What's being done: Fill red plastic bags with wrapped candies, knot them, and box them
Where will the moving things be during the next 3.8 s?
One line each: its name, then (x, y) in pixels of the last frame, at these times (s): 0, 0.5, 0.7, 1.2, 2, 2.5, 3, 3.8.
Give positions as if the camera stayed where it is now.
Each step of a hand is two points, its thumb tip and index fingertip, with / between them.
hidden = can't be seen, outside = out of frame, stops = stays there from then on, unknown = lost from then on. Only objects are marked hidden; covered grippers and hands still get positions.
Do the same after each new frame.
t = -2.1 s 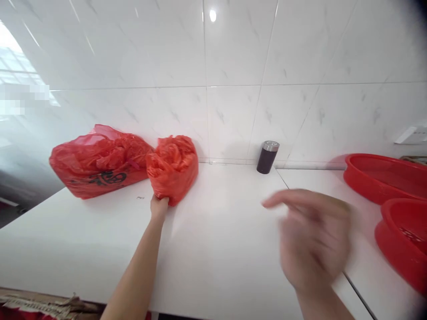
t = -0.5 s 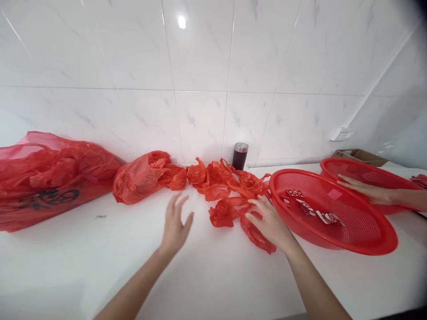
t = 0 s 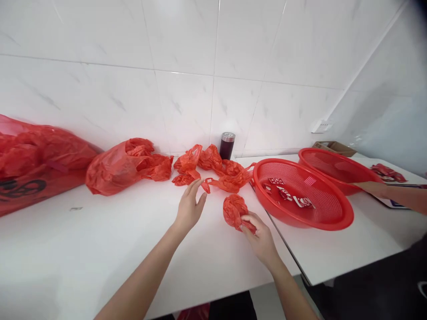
red plastic bag: (236, 212) (190, 223) (183, 219) (194, 239) (191, 239) (210, 249) (206, 222) (212, 228)
left hand: (208, 198)/(208, 184) (166, 224)/(166, 225) (152, 227)/(148, 233) (190, 258)/(188, 262) (145, 235)/(150, 222) (180, 231)/(185, 233) (171, 213)/(176, 212) (176, 233)/(184, 221)
right hand: (243, 226)/(238, 222) (245, 226)/(238, 224) (252, 216)/(248, 214) (185, 250)/(184, 235) (215, 230)/(197, 223) (222, 229)/(225, 225) (237, 230)/(231, 202) (250, 229)/(241, 219)

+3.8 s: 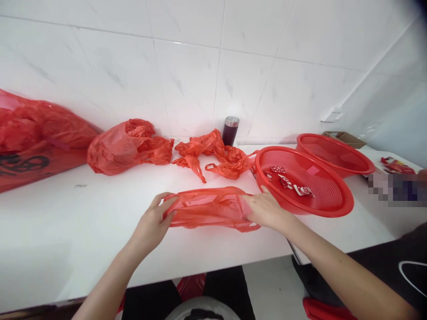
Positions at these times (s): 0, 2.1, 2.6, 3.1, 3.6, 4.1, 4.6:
red plastic bag: (210, 209) (227, 224) (217, 218) (214, 214) (210, 218) (212, 216) (210, 218)
red plastic colander: (302, 181) (302, 181) (302, 181) (302, 181) (302, 181) (310, 199) (304, 200)
handful of red wrapped candies: (283, 179) (298, 176) (222, 205) (218, 207) stops
red and white candy packet: (303, 190) (303, 190) (303, 190) (302, 215) (201, 221) stops
left hand: (175, 212)/(183, 202) (198, 214)/(192, 196) (206, 215)/(188, 187) (188, 216)/(181, 195) (183, 211)/(186, 205) (186, 213)/(189, 207) (177, 217)/(181, 215)
right hand: (247, 212)/(240, 203) (289, 180)/(291, 172) (232, 208)/(219, 197) (301, 222)/(302, 218) (278, 210)/(279, 193) (284, 238)/(270, 217) unknown

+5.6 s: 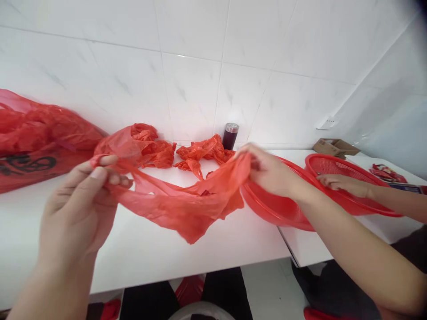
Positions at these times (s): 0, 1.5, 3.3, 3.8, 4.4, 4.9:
red plastic bag: (187, 204) (186, 212) (67, 218) stops
red plastic bag: (234, 165) (234, 165) (226, 182) (215, 204) (212, 214) (196, 214)
left hand: (111, 171)/(112, 162) (188, 191)/(198, 194) (128, 196)/(117, 183) (200, 197)/(202, 200) (197, 202)/(196, 210) (181, 194)/(180, 188)
right hand: (245, 169)/(237, 166) (205, 168)/(194, 163) (237, 198)/(229, 192) (236, 212)/(239, 214) (255, 202)/(255, 197) (232, 231)/(227, 214)

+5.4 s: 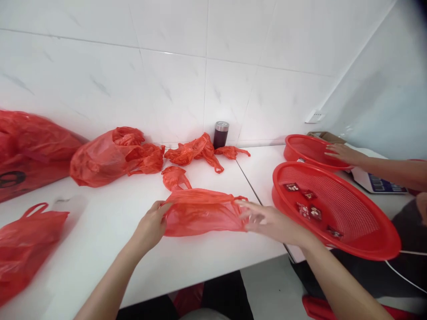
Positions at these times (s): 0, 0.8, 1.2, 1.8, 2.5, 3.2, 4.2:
red plastic bag: (202, 213) (216, 255) (219, 251) (221, 238) (211, 230) (211, 231) hidden
red plastic colander: (334, 210) (277, 190) (277, 192) (277, 192) (277, 192) (277, 192) (277, 197)
handful of red wrapped candies: (308, 205) (308, 205) (290, 197) (259, 181) (204, 223) stops
small dark red candy packet: (334, 233) (334, 233) (334, 233) (334, 233) (334, 233) (250, 177) hidden
left hand: (161, 218)/(175, 204) (176, 244)/(191, 220) (183, 239)/(192, 215) (189, 233)/(191, 208) (181, 232)/(173, 209) (175, 242)/(166, 223) unknown
right hand: (246, 222)/(239, 201) (253, 188)/(252, 178) unknown

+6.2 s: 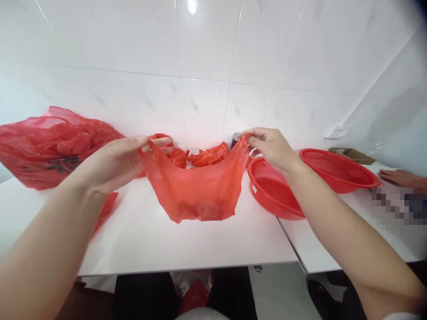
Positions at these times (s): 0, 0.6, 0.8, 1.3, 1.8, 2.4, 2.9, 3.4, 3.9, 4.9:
red plastic bag: (198, 188) (193, 192) (190, 189) (196, 198) (191, 212) (194, 211) (195, 214) (105, 216) stops
red plastic bag: (243, 157) (243, 157) (243, 157) (243, 157) (243, 157) (243, 157) (243, 157) (243, 157) (246, 157) (192, 228)
left hand: (150, 133)/(159, 146) (200, 147)/(191, 159) (193, 149)/(195, 162) (180, 173)/(194, 168) (162, 203)/(167, 210) (175, 196)/(178, 199) (173, 204)/(176, 204) unknown
right hand: (246, 142)/(238, 139) (194, 147)/(196, 146) (196, 162)/(198, 163) (192, 167)/(186, 167) (218, 185)/(219, 193) (207, 199)/(214, 198) (208, 204)/(210, 202) (239, 164)/(239, 162) (243, 167)/(241, 165) (225, 212)/(225, 204)

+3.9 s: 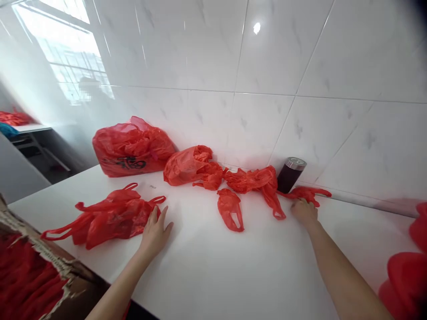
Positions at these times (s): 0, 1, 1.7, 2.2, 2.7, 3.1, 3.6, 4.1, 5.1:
red plastic bag: (306, 194) hidden (273, 307) outside outside outside outside outside (255, 313)
red plastic colander: (407, 286) (407, 286) (407, 286) outside (411, 311) outside stops
handful of red wrapped candies: outside outside outside outside outside outside (399, 317) (297, 318) (264, 294)
left hand: (169, 222)/(166, 209) (216, 289)/(223, 278) (211, 259)/(235, 238) (204, 297)/(228, 273) (212, 303)/(237, 280) (219, 299)/(238, 275) (228, 273)/(233, 248) (235, 278)/(242, 249) (200, 279)/(205, 250)
right hand: (296, 204)/(291, 199) (270, 306)/(272, 291) (280, 312)/(261, 278) outside/(406, 309) (362, 288)/(358, 264) outside/(361, 308) (384, 310)/(377, 296) (257, 309)/(257, 282) outside

